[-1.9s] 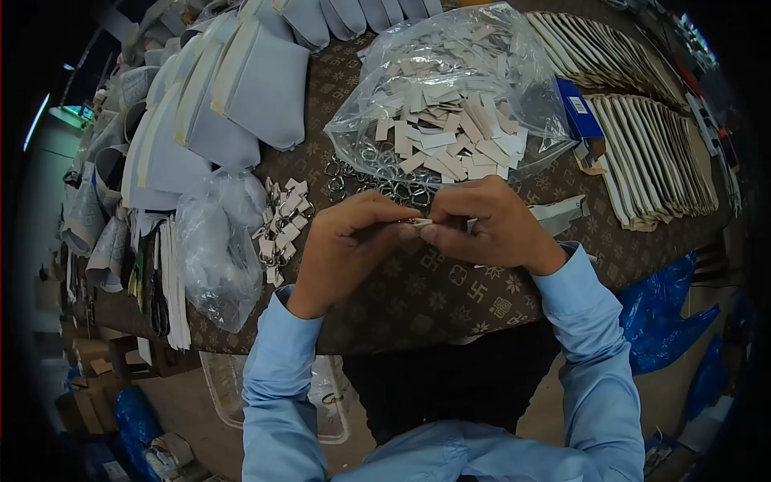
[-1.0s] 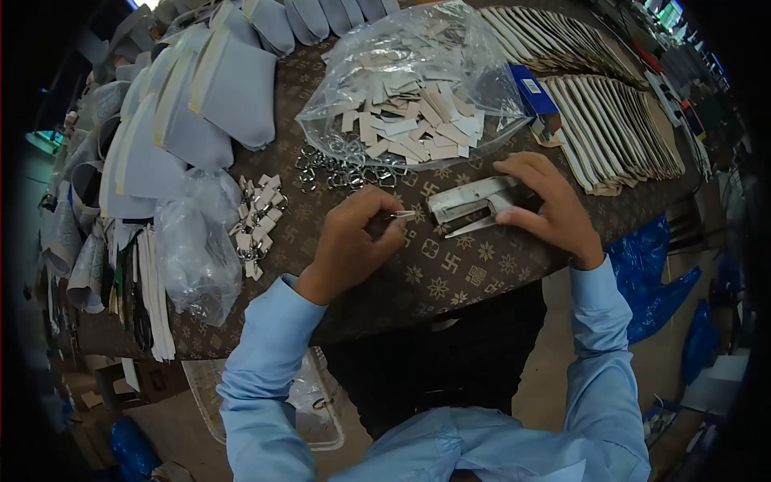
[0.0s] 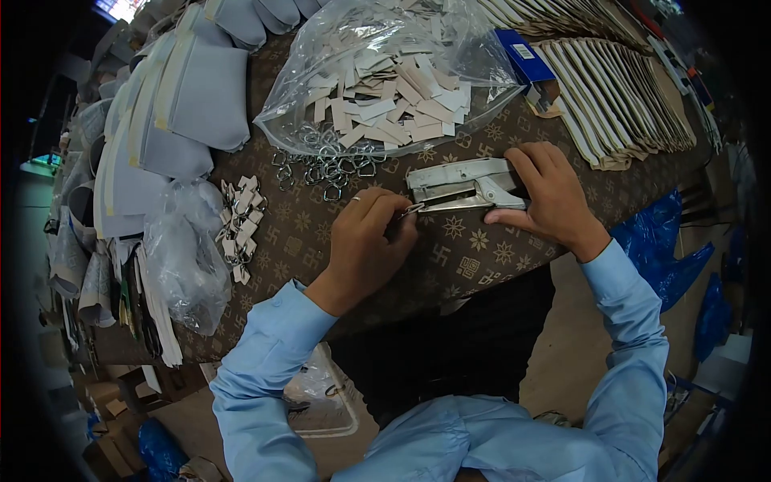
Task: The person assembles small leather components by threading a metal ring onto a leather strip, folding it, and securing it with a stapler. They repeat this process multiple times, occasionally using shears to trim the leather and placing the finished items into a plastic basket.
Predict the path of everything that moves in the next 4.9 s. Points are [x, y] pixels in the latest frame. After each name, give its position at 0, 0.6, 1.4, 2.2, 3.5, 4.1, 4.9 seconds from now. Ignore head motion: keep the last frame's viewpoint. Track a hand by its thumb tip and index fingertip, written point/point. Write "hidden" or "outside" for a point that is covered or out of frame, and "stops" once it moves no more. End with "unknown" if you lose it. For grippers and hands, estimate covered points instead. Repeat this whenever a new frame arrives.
metal plier stapler: [467, 184] [478, 190] [535, 222] [497, 184] [515, 168] stops
folded leather tab with metal ring: [413, 208] [377, 188] [247, 184] hidden hidden hidden hidden
small pale leather strip: hidden hidden hidden hidden [337, 161] [340, 189] [349, 172]
small metal ring: hidden hidden hidden hidden [333, 170] [339, 190] [337, 164]
left hand: [406, 217]/[403, 207] [371, 200]/[367, 189] [241, 188]/[240, 194] [319, 191]/[305, 184] [318, 174]/[327, 163] [332, 184]/[347, 175] [331, 180]/[328, 169]
right hand: [491, 222]/[511, 155] [505, 228]/[522, 162] [549, 196]/[573, 205] [537, 212]/[529, 149] [350, 160]/[345, 158] [352, 184]/[357, 176] [350, 182]/[344, 149]

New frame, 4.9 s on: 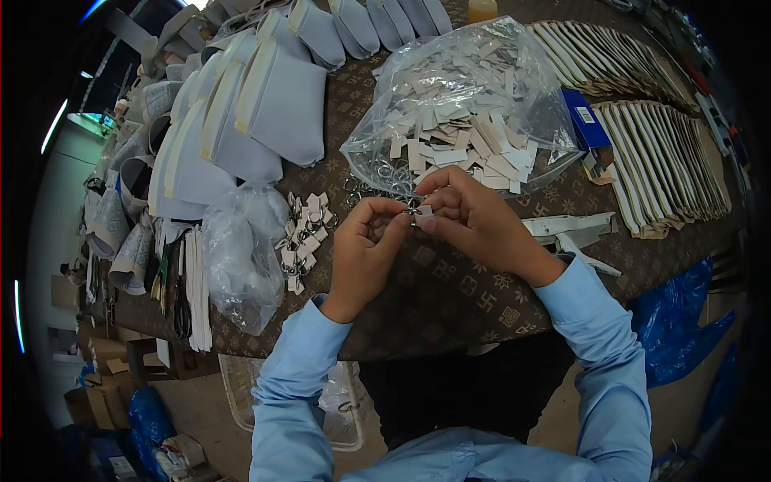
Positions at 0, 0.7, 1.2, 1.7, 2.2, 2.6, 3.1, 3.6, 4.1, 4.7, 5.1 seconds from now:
metal plier stapler: [561, 233] [561, 233] [561, 233] [540, 237] [532, 235] [530, 237] [531, 239] [548, 227] stops
small pale leather strip: [423, 216] [419, 217] [434, 240] [481, 255] [482, 246] [480, 238] [387, 257] hidden hidden hidden hidden
small metal ring: [413, 206] [410, 219] [424, 240] [470, 255] [473, 247] [472, 238] hidden hidden hidden hidden hidden
small pale leather strip: hidden hidden hidden hidden hidden hidden hidden [458, 182] [447, 170] [423, 201] [420, 211]
left hand: [405, 219]/[403, 209] [416, 230]/[416, 213] [433, 246]/[426, 235] [473, 259]/[474, 249] [475, 253]/[476, 244] [471, 249]/[470, 239] [380, 250]/[377, 241] [393, 215]/[385, 204] [394, 213]/[397, 187] [405, 217]/[400, 181] [413, 231]/[413, 194]
right hand: [423, 226]/[422, 194] [433, 223]/[435, 194] [472, 244]/[464, 200] [551, 273]/[576, 212] [542, 270]/[570, 214] [544, 269]/[574, 229] [558, 243]/[573, 204] [460, 178]/[464, 177] [463, 175]/[467, 174] [436, 205]/[434, 195] [433, 207]/[429, 206]

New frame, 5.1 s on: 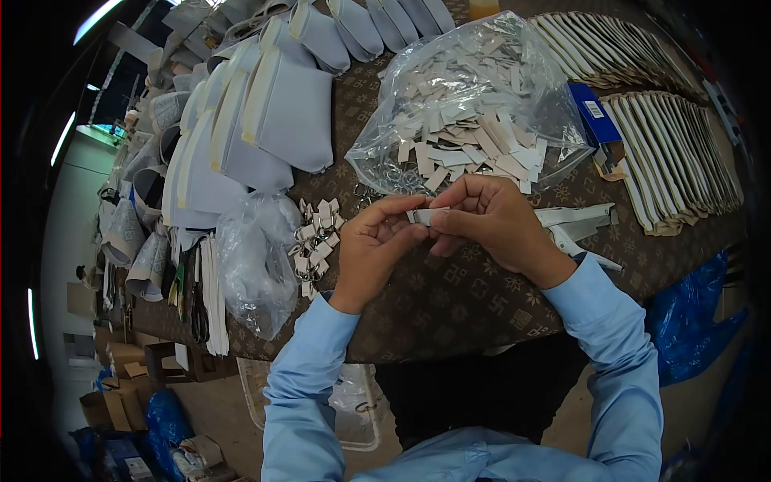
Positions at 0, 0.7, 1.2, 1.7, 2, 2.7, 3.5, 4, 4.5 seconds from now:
metal plier stapler: [564, 227] [564, 227] [564, 227] [564, 227] [564, 227] [540, 235] [530, 234] [528, 242] [556, 227]
small pale leather strip: [426, 217] [416, 227] [430, 249] [424, 227] [427, 223] [445, 241] [481, 249] [430, 257] hidden
small metal ring: [413, 217] [428, 225] [428, 235] [415, 224] [417, 221] [433, 240] [471, 251] hidden hidden
left hand: [421, 237]/[420, 200] [426, 249]/[432, 210] [425, 247]/[432, 212] [417, 230]/[417, 218] [420, 229]/[417, 217] [445, 244]/[441, 235] [476, 255]/[473, 248] [429, 258]/[423, 249] [404, 227]/[395, 217]
right hand: [438, 213]/[435, 211] [438, 225]/[437, 221] [437, 240]/[440, 234] [435, 237]/[425, 218] [439, 232]/[434, 224] [568, 248]/[580, 198] [544, 267]/[571, 212] [550, 259]/[572, 212] [479, 191]/[461, 185]

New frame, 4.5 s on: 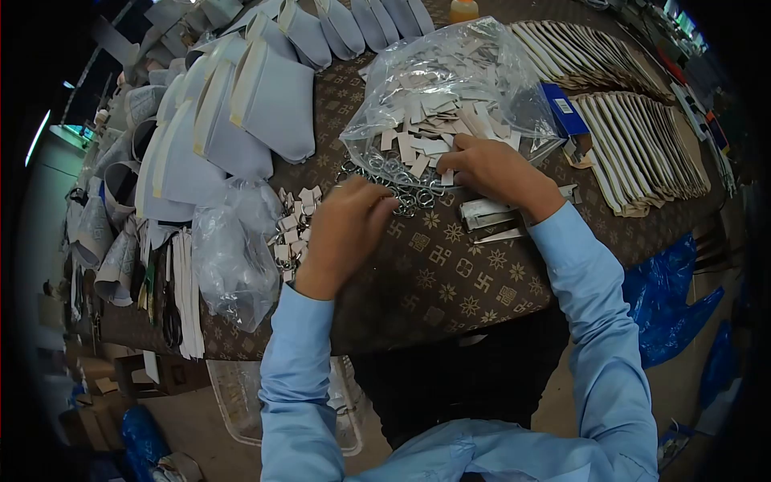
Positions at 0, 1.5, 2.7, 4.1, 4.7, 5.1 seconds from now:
small pale leather strip: [447, 176] [417, 186] [413, 189] [408, 207] [417, 206] [423, 210]
small metal ring: hidden [396, 192] [400, 192] [417, 207] [423, 194] [416, 202]
left hand: [393, 206]/[384, 198] [389, 185]/[404, 183] [389, 184]/[397, 179] [409, 201]/[413, 199] [410, 202]/[410, 186] [421, 214]/[422, 196]
right hand: [460, 176]/[442, 171] [435, 175]/[417, 175] [426, 193]/[423, 189] [427, 205]/[423, 198] [430, 210]/[430, 192] [432, 211]/[434, 197]

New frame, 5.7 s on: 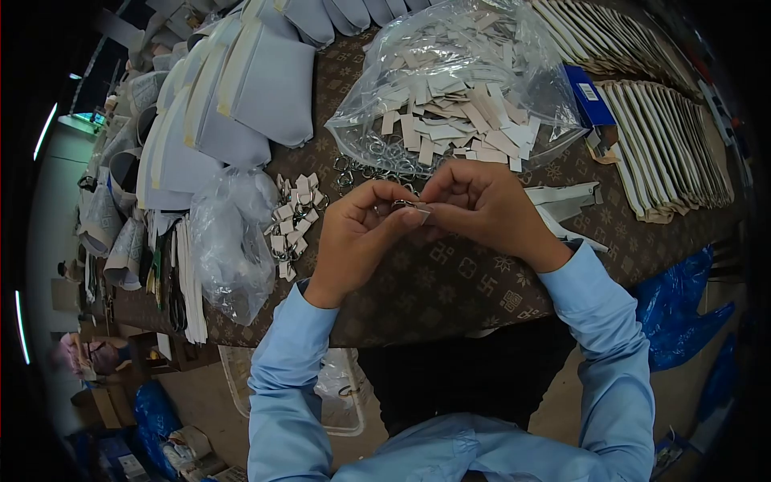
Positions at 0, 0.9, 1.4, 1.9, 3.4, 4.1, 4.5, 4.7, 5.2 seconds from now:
small pale leather strip: [420, 210] [422, 217] [412, 214] [399, 204] [422, 208] [411, 203] [416, 203] [421, 211] [486, 432]
small metal ring: [405, 204] [416, 211] [403, 217] [377, 200] [410, 209] [409, 188] [405, 201] [412, 204] hidden
left hand: [413, 212]/[415, 197] [409, 212]/[419, 204] [390, 202]/[402, 194] [386, 211]/[392, 208] [396, 205]/[411, 205] [387, 202]/[400, 198] [394, 201]/[409, 196] [402, 207]/[416, 202] [276, 240]/[288, 219]
right hand: [426, 212]/[426, 205] [422, 233]/[447, 234] [416, 218]/[422, 235] [424, 201]/[417, 221] [429, 207]/[437, 226] [429, 205]/[424, 213] [425, 206]/[414, 186] [430, 204]/[426, 195] [486, 407]/[472, 406]

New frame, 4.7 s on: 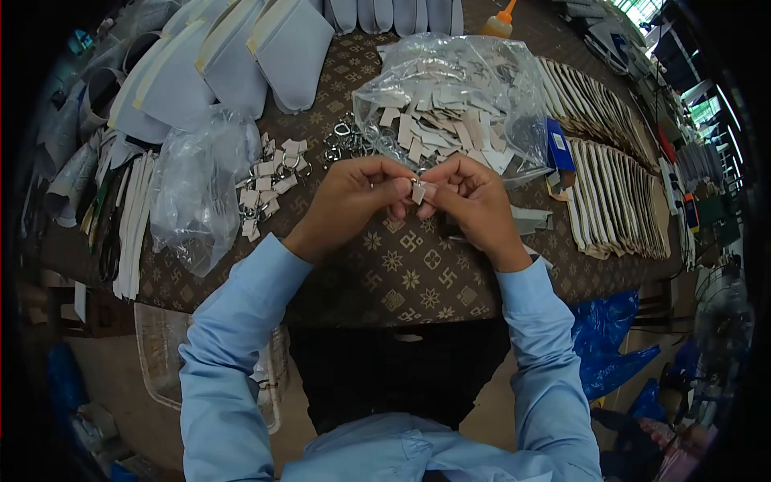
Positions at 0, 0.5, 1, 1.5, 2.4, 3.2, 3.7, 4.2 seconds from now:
small pale leather strip: [418, 193] [468, 400] [394, 316] hidden hidden hidden hidden hidden
small metal ring: [413, 184] hidden hidden hidden [401, 191] [419, 160] [410, 181] [413, 179]
small pale leather strip: hidden hidden hidden hidden [496, 186] [442, 151] [420, 184] [423, 180]
left hand: [405, 184]/[415, 184] [277, 181]/[294, 164] [319, 257]/[330, 247] [283, 247]/[289, 237] [400, 194]/[405, 189] [411, 158]/[421, 150] [405, 175]/[413, 170] [403, 173]/[412, 166]
right hand: [428, 189]/[425, 181] [464, 376]/[454, 373] [395, 311]/[393, 308] [385, 328]/[383, 319] [496, 201]/[491, 181] [455, 161]/[444, 152] [435, 180]/[430, 178] [437, 175]/[431, 176]

